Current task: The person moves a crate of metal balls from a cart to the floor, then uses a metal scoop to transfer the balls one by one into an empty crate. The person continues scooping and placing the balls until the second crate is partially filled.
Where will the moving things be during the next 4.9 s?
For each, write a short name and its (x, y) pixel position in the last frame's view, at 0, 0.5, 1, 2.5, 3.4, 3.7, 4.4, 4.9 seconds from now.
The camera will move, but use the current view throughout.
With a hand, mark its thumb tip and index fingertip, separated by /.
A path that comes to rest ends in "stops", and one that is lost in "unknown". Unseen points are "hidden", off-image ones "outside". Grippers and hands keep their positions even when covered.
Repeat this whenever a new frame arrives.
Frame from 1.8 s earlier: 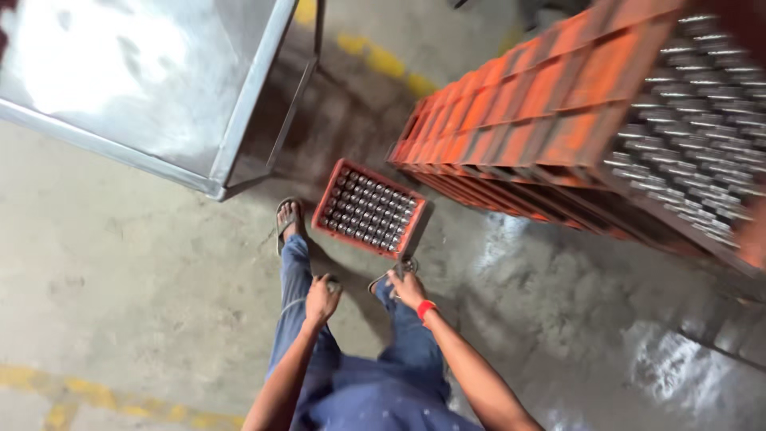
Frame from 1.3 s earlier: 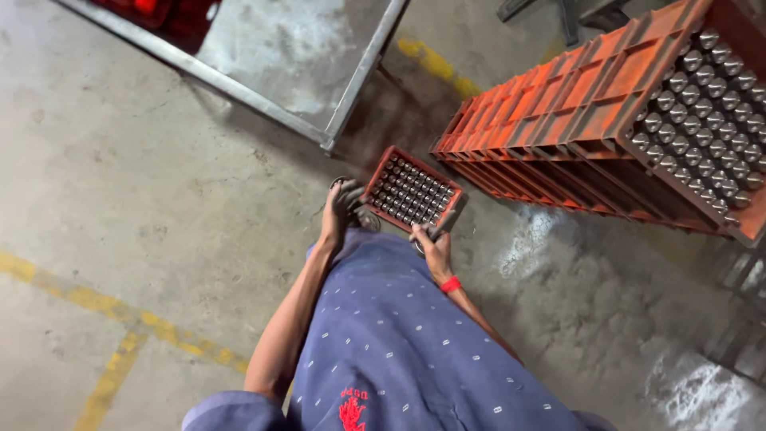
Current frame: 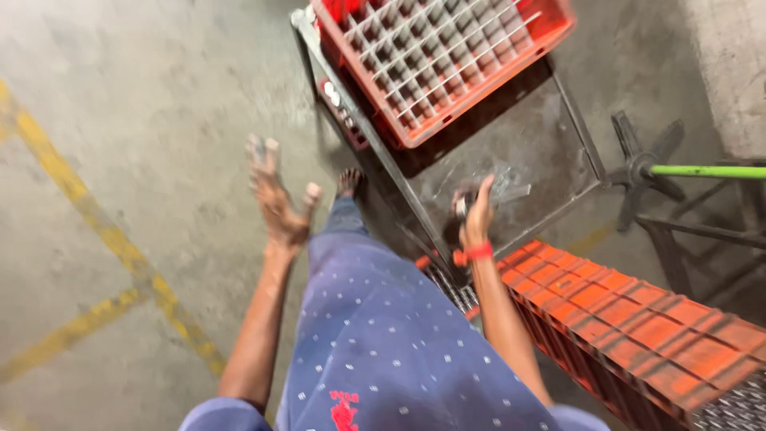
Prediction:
orange crate with empty dividers: (440, 50) (453, 64) (514, 171) (493, 150) (493, 150) (493, 150) (513, 158) (496, 156)
steel cart table: (491, 162) (491, 162) (491, 162) (433, 62) (434, 64) (447, 65) stops
metal pin gauge with long handle: (473, 200) (490, 145) (534, 256) hidden (491, 256) (526, 234) (537, 229) (504, 236)
left hand: (320, 186)/(270, 142) (353, 139)/(327, 123) (382, 169)/(376, 169) (406, 193)/(420, 217) (423, 203)/(416, 208) (418, 226)/(407, 226) (347, 249)/(344, 249) (204, 238)/(217, 238)
right hand: (493, 176)/(467, 187) (468, 129)/(472, 131) (516, 240)/(517, 246) (508, 219)/(493, 225) (504, 222)/(488, 228) (541, 207)/(521, 210) (527, 206)/(518, 210) (509, 212)/(526, 205)

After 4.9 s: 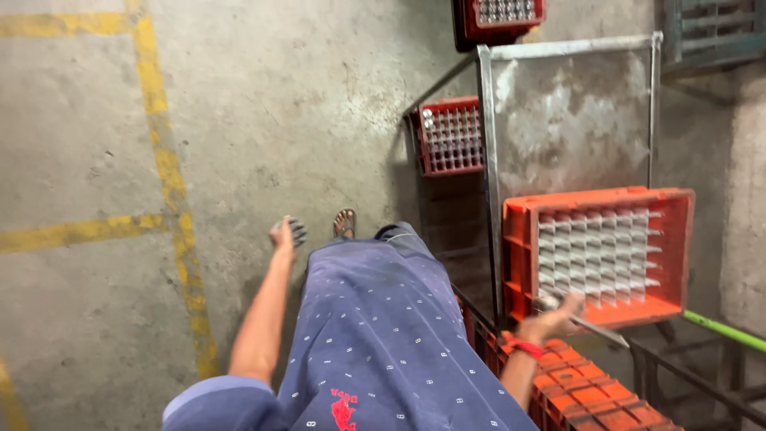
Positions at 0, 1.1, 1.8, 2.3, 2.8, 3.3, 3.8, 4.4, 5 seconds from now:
orange crate of steel cylinders: (505, 10) (505, 10) (505, 10) (505, 10) (505, 10) outside (459, 14) (438, 16) outside
metal pin gauge with long handle: (565, 311) (446, 27) (502, 10) (485, 39) (478, 46) (514, 28) hidden hidden (395, 117)
left hand: (290, 201)/(298, 206) outside/(451, 3) outside outside outside outside outside outside outside
right hand: (581, 292)/(593, 292) (430, 16)/(438, 19) outside (495, 11)/(486, 26) (499, 27)/(477, 41) (509, 8)/(502, 16) (444, 45)/(442, 52) (425, 42)/(423, 50) (382, 91)/(388, 109)

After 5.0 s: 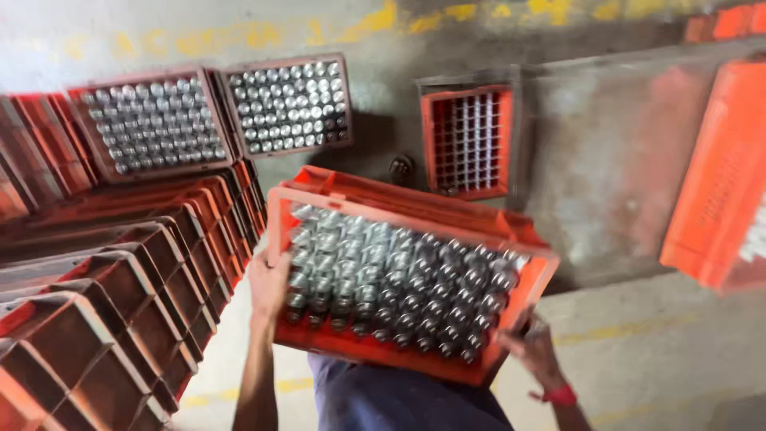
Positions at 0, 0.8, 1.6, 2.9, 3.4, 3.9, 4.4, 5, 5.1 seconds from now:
orange crate with empty dividers: (733, 180) (733, 180) (733, 180) (734, 128) (729, 130) (726, 132) (733, 131) outside outside
orange crate of steel cylinders: (401, 285) (615, 196) (616, 175) (599, 186) (600, 189) (604, 188) (610, 196) (638, 220) (638, 220)
steel cart table: (604, 174) (604, 174) (604, 174) (645, 257) (609, 245) (583, 230) (573, 221) (434, 237) (434, 237)
metal pin gauge with long handle: (522, 323) (572, 299) (581, 266) outside outside outside outside (759, 212) (750, 223)
left hand: (296, 253)/(292, 254) (647, 148)/(650, 103) (462, 288)/(454, 282) (503, 228)/(474, 239) (499, 228)/(471, 233) (502, 227)/(472, 234) (504, 229)/(475, 232) (599, 234)/(616, 215) (599, 235)/(620, 214)
right hand: (497, 333)/(513, 327) (576, 269)/(575, 274) (583, 241)/(568, 238) outside outside outside outside outside/(755, 198) outside/(751, 211)

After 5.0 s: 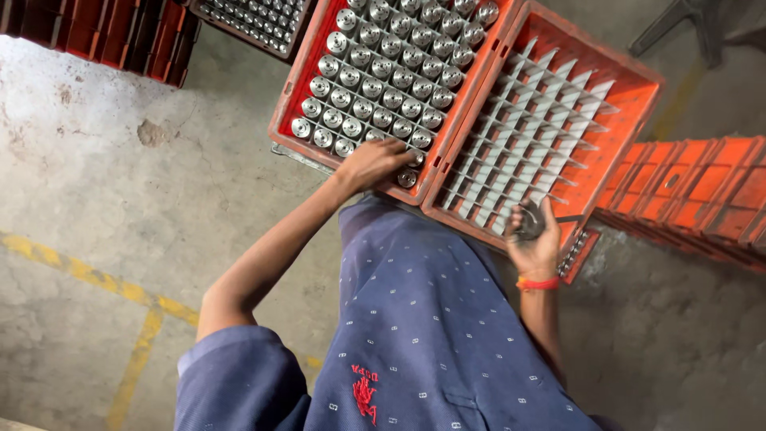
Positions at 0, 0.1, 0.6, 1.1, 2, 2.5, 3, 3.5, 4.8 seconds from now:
metal pin gauge with long handle: (529, 220) (515, 218) (487, 225) (517, 213) (541, 245) (538, 203) (521, 208) (514, 213) (500, 212)
steel cylinder: (407, 178) (407, 178) (409, 180) (461, 168) (531, 265) (448, 202) stops
steel cylinder: (415, 158) (415, 158) (415, 158) (415, 158) (415, 158) (415, 158) (415, 158) (418, 161) (463, 222)
left hand: (397, 163)/(416, 151) (400, 172)/(424, 161) (417, 180)/(417, 181) (475, 191)/(463, 182) (512, 269)/(508, 246) (431, 207)/(435, 197) (385, 173)/(394, 148) (436, 189)/(427, 140) (470, 238)/(461, 218)
right hand: (549, 196)/(528, 202) (543, 202)/(517, 204) (478, 222)/(476, 203) (505, 217)/(506, 193) (532, 269)/(525, 229) (528, 207)/(528, 196) (513, 211)/(511, 197) (506, 219)/(506, 206) (486, 226)/(488, 203)

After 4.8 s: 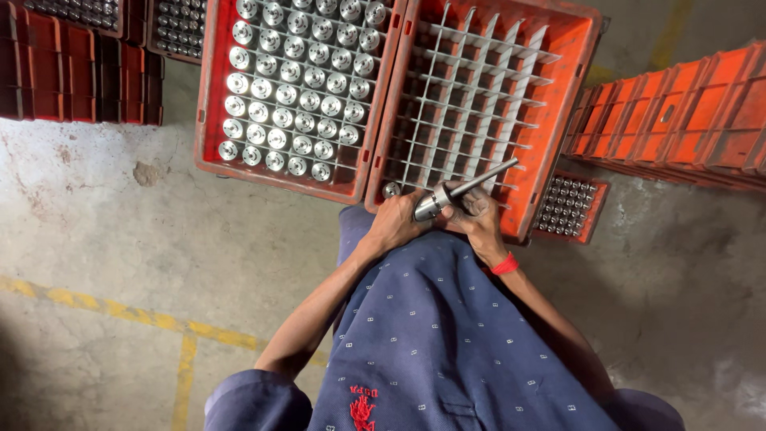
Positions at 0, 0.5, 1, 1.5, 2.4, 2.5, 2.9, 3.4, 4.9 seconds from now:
metal pin gauge with long handle: (457, 192) (442, 188) (495, 234) (492, 212) (576, 196) (526, 205) (493, 216) (494, 214) (526, 228)
steel cylinder: (427, 207) (412, 209) (449, 255) (454, 234) (417, 218) (432, 221) (450, 229) (458, 228) (479, 245)
left hand: (435, 223)/(425, 203) (429, 225)/(419, 201) (464, 276)/(454, 234) (474, 251)/(465, 225) (431, 231)/(420, 207) (444, 233)/(436, 206) (456, 245)/(456, 209) (462, 247)/(459, 217) (493, 266)/(494, 238)
right hand: (444, 209)/(446, 184) (437, 201)/(430, 180) (488, 271)/(485, 208) (524, 234)/(468, 182) (609, 167)/(592, 167) (547, 174)/(534, 168) (493, 183)/(491, 177) (483, 184)/(479, 182) (610, 230)/(520, 165)

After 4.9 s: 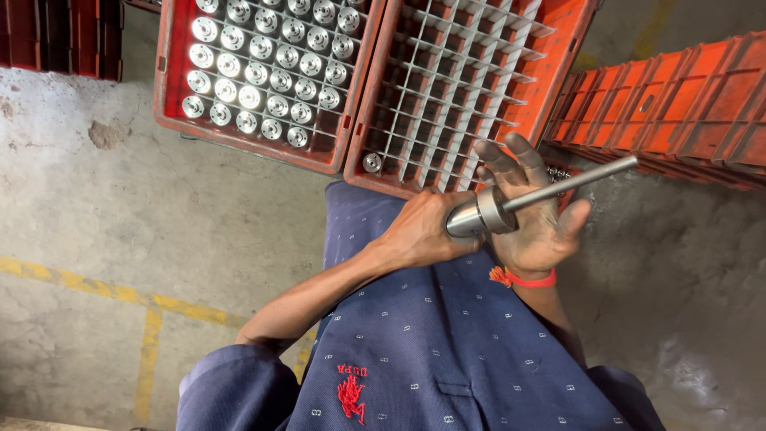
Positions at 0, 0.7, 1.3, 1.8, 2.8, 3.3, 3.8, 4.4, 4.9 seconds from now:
metal pin gauge with long handle: (512, 205) (634, 187) (515, 193) (488, 194) (483, 190) (516, 174) (486, 194) (480, 193) (499, 190)
steel cylinder: (464, 220) (424, 208) (394, 170) stops
steel cylinder: (329, 98) (329, 98) (329, 98) (334, 99) (446, 199) (421, 178) stops
steel cylinder: (335, 73) (335, 73) (335, 73) (335, 73) (335, 73) (335, 73) (335, 73) (346, 104) (456, 200)
left hand: (475, 242)/(478, 215) (446, 233)/(441, 188) (390, 180)/(398, 169) (345, 107)/(336, 78) (451, 213)/(450, 191) (414, 194)/(421, 165) (341, 94)/(333, 66) (389, 113)/(376, 113) (464, 215)/(460, 195)
right hand: (596, 208)/(510, 140) (708, 158)/(692, 169) (526, 164)/(520, 163) (498, 166)/(491, 165) (488, 157)/(478, 156) (532, 147)/(525, 147) (501, 170)/(494, 166) (485, 168)/(478, 165) (504, 158)/(492, 157)

